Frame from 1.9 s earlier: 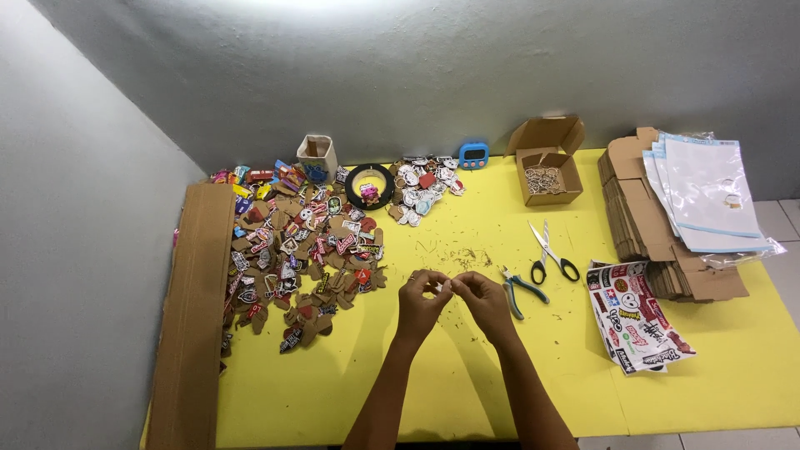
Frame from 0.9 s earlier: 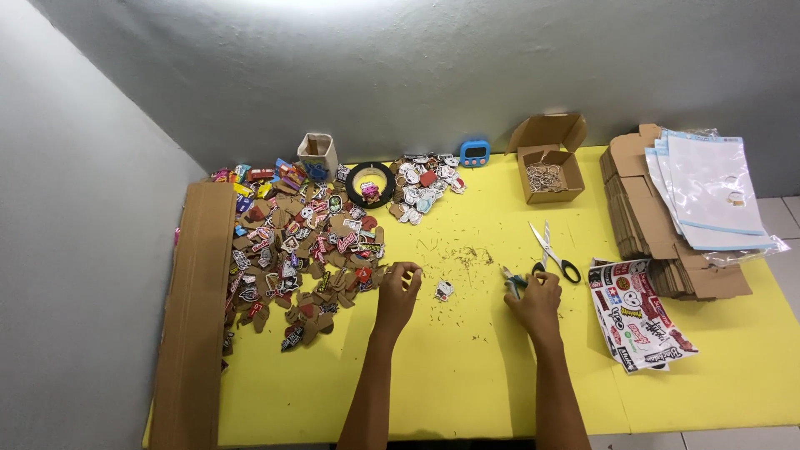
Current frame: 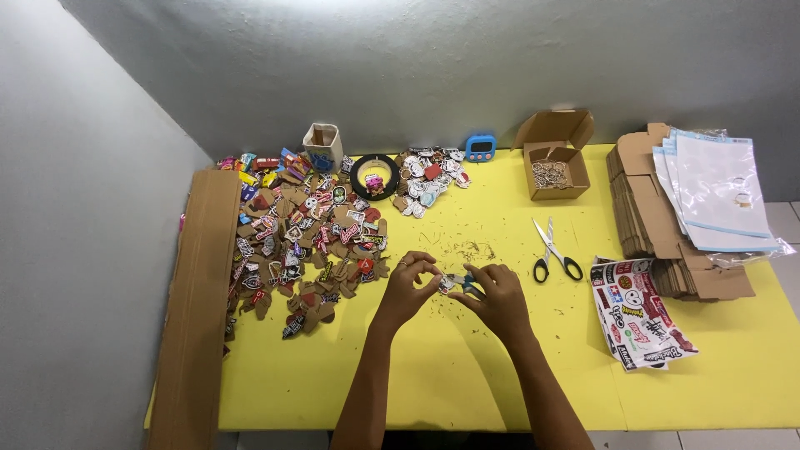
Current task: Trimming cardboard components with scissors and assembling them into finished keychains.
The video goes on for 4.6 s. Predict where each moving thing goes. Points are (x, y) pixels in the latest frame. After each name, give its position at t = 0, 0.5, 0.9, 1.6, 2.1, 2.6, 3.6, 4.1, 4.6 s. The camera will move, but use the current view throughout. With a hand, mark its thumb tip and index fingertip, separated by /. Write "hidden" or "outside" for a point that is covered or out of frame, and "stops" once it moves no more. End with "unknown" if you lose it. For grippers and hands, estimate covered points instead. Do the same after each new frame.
teal-handled cutting pliers: (469, 284) (466, 283) (462, 280) (461, 277) (463, 281) (466, 284) (474, 285) (492, 280) (494, 280)
left hand: (440, 278)/(438, 276) (441, 279)/(438, 277) (438, 275)/(437, 270) (439, 272)/(440, 269) (441, 279)/(431, 266) (446, 277)/(438, 266) (453, 280)/(453, 276) (449, 290)/(439, 269) (447, 300)/(437, 280)
right hand: (454, 292)/(466, 268) (454, 290)/(464, 265) (451, 284)/(467, 274) (450, 279)/(468, 281) (453, 282)/(468, 283) (462, 283)/(473, 283) (468, 286)/(479, 284) (479, 279)/(497, 283) (481, 278)/(498, 283)

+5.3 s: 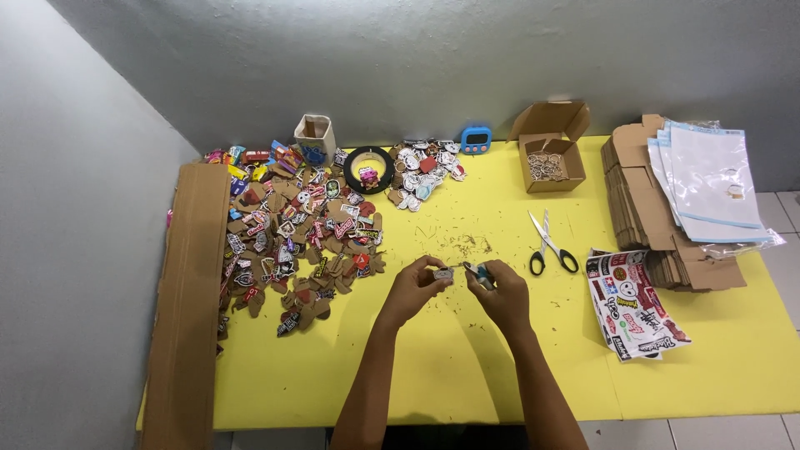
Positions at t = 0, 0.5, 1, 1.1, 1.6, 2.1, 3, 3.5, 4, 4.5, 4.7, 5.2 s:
teal-handled cutting pliers: (482, 274) (472, 278) (468, 282) (468, 282) (469, 284) (470, 285) (476, 284) (475, 281) stops
left hand: (448, 285)/(446, 270) (438, 275)/(440, 263) (440, 274)/(441, 269) (438, 272)/(441, 267) (436, 273)/(441, 269) (439, 274)/(445, 272) (451, 278)/(450, 274) (452, 275)/(453, 270) (452, 269)/(451, 265) stops
right hand: (465, 275)/(480, 279) (459, 282)/(468, 278) (457, 287)/(459, 283) (455, 289)/(457, 285) (458, 290)/(457, 292) (459, 293)/(462, 286) (463, 293)/(469, 284) (459, 285)/(470, 278) (456, 280)/(470, 273) (457, 283)/(469, 271) stops

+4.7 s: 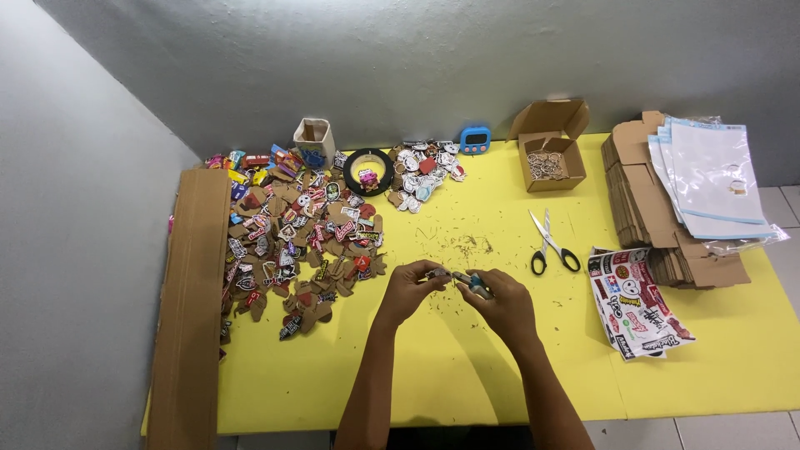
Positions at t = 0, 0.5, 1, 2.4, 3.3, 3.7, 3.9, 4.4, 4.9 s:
teal-handled cutting pliers: (474, 281) (476, 279) (473, 274) (495, 266) (497, 265) (507, 265) (505, 264) (513, 272) (513, 272)
small white cardboard sticker charm: (438, 274) (437, 273) hidden (426, 264) (420, 273) (421, 272) (422, 272) (427, 272) (432, 271)
left hand: (447, 279)/(446, 274) (447, 274)/(448, 269) (446, 270)/(448, 268) (442, 264)/(441, 260) (428, 272)/(426, 268) (429, 272)/(427, 269) (430, 274)/(427, 268) (435, 275)/(424, 269) (431, 268)/(424, 272)
right hand: (460, 288)/(469, 274) (462, 288)/(472, 269) (456, 285)/(472, 264) (479, 270)/(498, 252) (481, 270)/(506, 254) (491, 265)/(519, 255) (491, 265)/(514, 251) (464, 263)/(469, 262) (462, 262)/(456, 255)

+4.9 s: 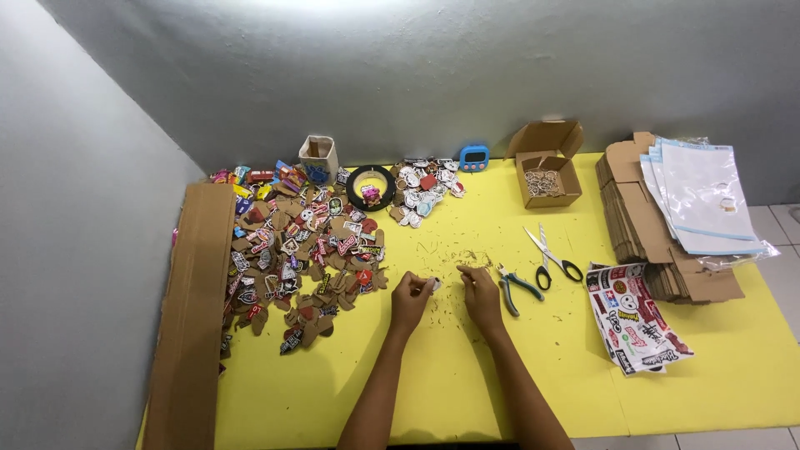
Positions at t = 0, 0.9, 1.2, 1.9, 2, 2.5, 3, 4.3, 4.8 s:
left hand: (433, 281)/(426, 285) (446, 292)/(440, 282) (446, 293)/(440, 282) (445, 291)/(440, 281) (445, 292)/(440, 282) (445, 291)/(439, 281) (445, 291)/(439, 282) (444, 280)/(448, 280) (447, 281)/(447, 280)
right hand: (463, 275)/(458, 268) (454, 280)/(457, 282) (454, 280)/(459, 281) (454, 280)/(458, 282) (453, 279)/(458, 283) (454, 279)/(458, 283) (450, 287)/(453, 289) stops

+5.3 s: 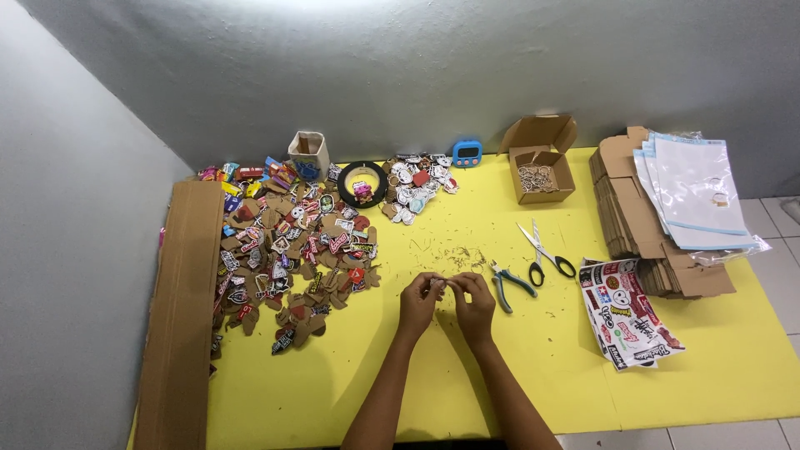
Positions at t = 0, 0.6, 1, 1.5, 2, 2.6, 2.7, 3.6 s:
small white cardboard sticker charm: (438, 286) (433, 286) (430, 288) (429, 289) (431, 288) (431, 286) (430, 286) (423, 279)
left hand: (439, 281)/(441, 280) (435, 282)/(437, 281) (431, 284)/(434, 282) (430, 285)/(433, 281) (433, 284)/(434, 280) (432, 282)/(433, 279) (433, 282)/(434, 279) (423, 274)/(425, 271)

